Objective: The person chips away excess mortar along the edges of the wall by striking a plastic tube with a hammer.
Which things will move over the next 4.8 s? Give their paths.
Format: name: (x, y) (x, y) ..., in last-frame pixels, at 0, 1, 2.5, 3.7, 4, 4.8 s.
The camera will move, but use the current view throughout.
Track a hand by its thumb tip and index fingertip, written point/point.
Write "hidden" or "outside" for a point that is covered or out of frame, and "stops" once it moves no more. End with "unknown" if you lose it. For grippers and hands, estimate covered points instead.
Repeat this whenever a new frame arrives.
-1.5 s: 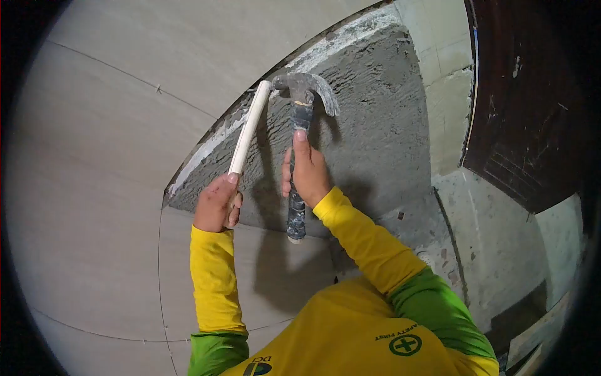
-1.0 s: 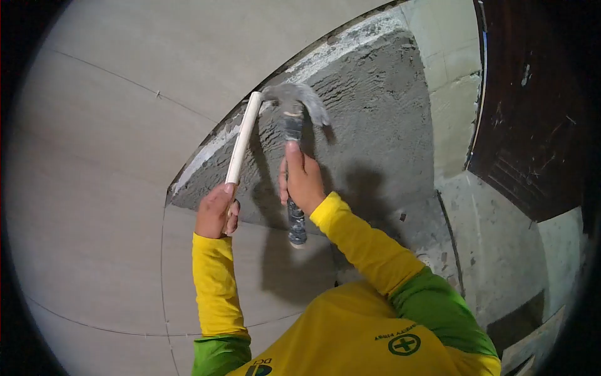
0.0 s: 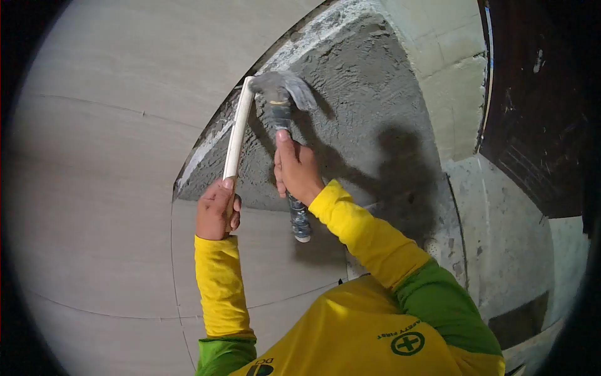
white plastic tube: (234, 150) (213, 177) (206, 178) (208, 175) (207, 175) (205, 179)
claw hammer with black taped handle: (283, 127) (271, 168) (250, 169) (256, 155) (255, 155) (246, 158)
left hand: (228, 178)/(238, 184) (208, 200)/(220, 198) (200, 196)/(212, 196) stops
right hand: (277, 136)/(277, 168) (268, 174)/(272, 199) (248, 176)/(240, 194) (246, 163)/(245, 184) (243, 163)/(243, 184) (236, 167)/(239, 187)

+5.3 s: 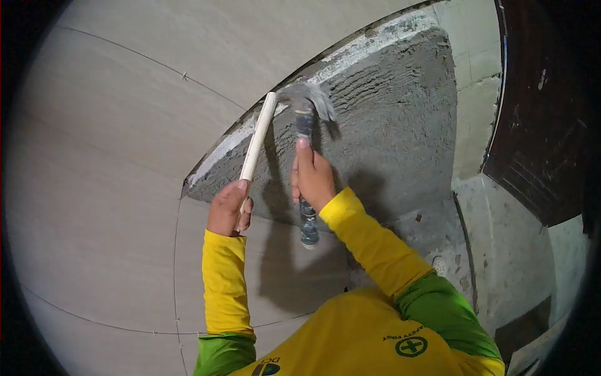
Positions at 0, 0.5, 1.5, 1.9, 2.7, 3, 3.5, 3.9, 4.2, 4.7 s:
white plastic tube: (252, 159) (251, 160) (249, 164) (247, 165) (241, 171) (250, 197) (247, 181) (240, 180) (251, 208) (301, 248)
claw hammer with black taped handle: (304, 134) (300, 133) (304, 139) (291, 137) (284, 146) (314, 189) (361, 236) (368, 246) (362, 254) (384, 243)
left hand: (243, 182)/(251, 187) (244, 183)/(253, 185) (243, 185)/(251, 188) (241, 186)/(249, 190) (234, 190)/(244, 194) (241, 226)/(253, 220) (242, 209)/(256, 210) (239, 202)/(251, 206) (250, 245)/(259, 244) (299, 273)/(305, 267)
right hand: (300, 141)/(296, 172) (297, 141)/(296, 171) (293, 142)/(288, 171) (289, 144)/(288, 176) (282, 153)/(283, 181) (307, 197)/(310, 218) (349, 247)/(355, 256) (355, 250)/(357, 264) (351, 255)/(354, 268) (376, 245)/(376, 254)

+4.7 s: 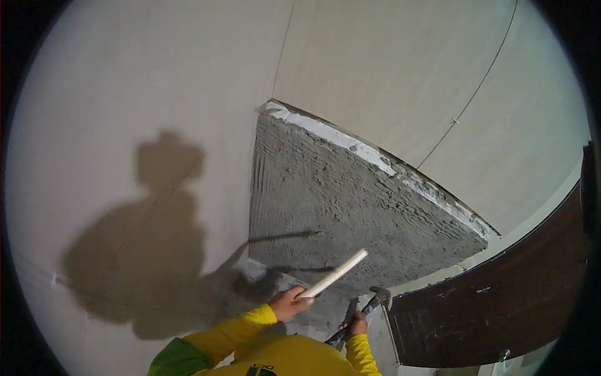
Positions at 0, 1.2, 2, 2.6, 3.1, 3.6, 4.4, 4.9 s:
white plastic tube: (327, 281) (305, 325) (278, 330) (282, 337) (289, 333) (285, 337) (280, 345) (298, 296)
claw hammer with black taped handle: (365, 311) outside hidden hidden hidden hidden outside outside
left hand: (312, 302)/(309, 296) (303, 333)/(288, 328) (279, 342)/(269, 342) (279, 345)/(266, 347) (286, 342)/(273, 347) (282, 347)/(272, 349) (277, 352)/(264, 354) (288, 315)/(281, 316)
right hand: (358, 309)/(351, 315) (367, 371)/outside (361, 355)/(356, 364) (367, 360)/(359, 370) (367, 363)/(357, 373) (368, 367)/outside outside (353, 375)/outside

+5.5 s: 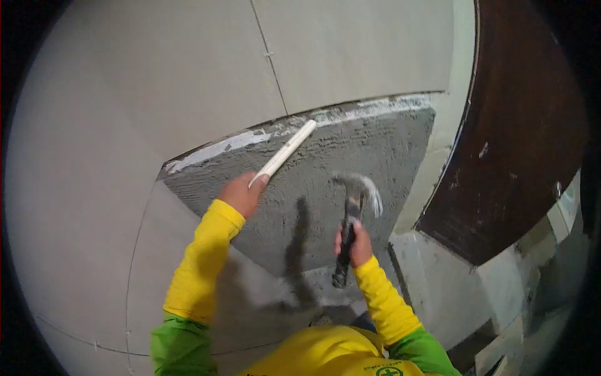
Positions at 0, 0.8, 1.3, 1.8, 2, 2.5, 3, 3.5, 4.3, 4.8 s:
white plastic tube: (279, 159) (279, 150) (279, 149) (274, 150) (273, 151) (278, 155) (268, 154) (266, 152) (260, 153) (267, 153)
claw hammer with black taped handle: (350, 219) (326, 162) (319, 156) (315, 155) (313, 154) (326, 156) (309, 159) (310, 164) (308, 165) (314, 151)
left hand: (266, 176)/(258, 185) (268, 163)/(252, 173) (268, 165)/(250, 169) (266, 164)/(248, 172) (265, 164)/(248, 174) (266, 170)/(259, 191) (258, 171)/(246, 179) (253, 169)/(245, 175) (247, 169)/(238, 177) (256, 171)/(251, 187)
right hand: (357, 221)/(340, 230) (335, 163)/(309, 170) (325, 158)/(302, 166) (322, 155)/(300, 169) (327, 157)/(304, 168) (329, 157)/(306, 170) (312, 160)/(290, 169) (315, 166)/(292, 172) (310, 166)/(289, 175) (316, 154)/(297, 168)

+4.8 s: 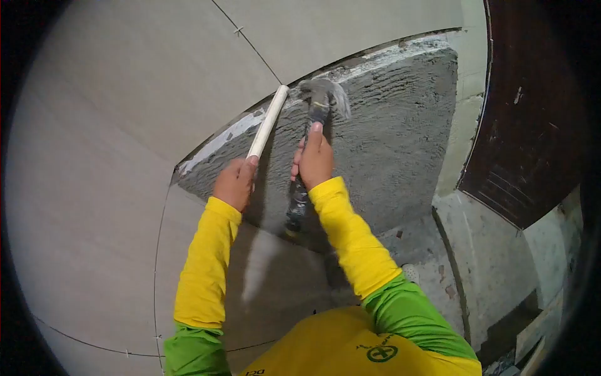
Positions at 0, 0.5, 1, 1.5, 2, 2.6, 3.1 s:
white plastic tube: (263, 134) (296, 140) (287, 122) (275, 151) (193, 196) (198, 192) (198, 191)
claw hammer with black taped handle: (316, 121) (341, 125) (342, 128) (337, 137) (263, 187) (230, 189) (199, 178)
left hand: (253, 158)/(254, 176) (285, 165)/(289, 180) (273, 144)/(263, 155) (262, 175)/(260, 189) (192, 217)/(199, 232) (206, 216)/(214, 221) (207, 217)/(214, 222)
right hand: (318, 123)/(301, 144) (348, 127)/(323, 146) (352, 126)/(324, 145) (345, 136)/(320, 152) (268, 188)/(256, 211) (231, 183)/(232, 206) (199, 176)/(201, 195)

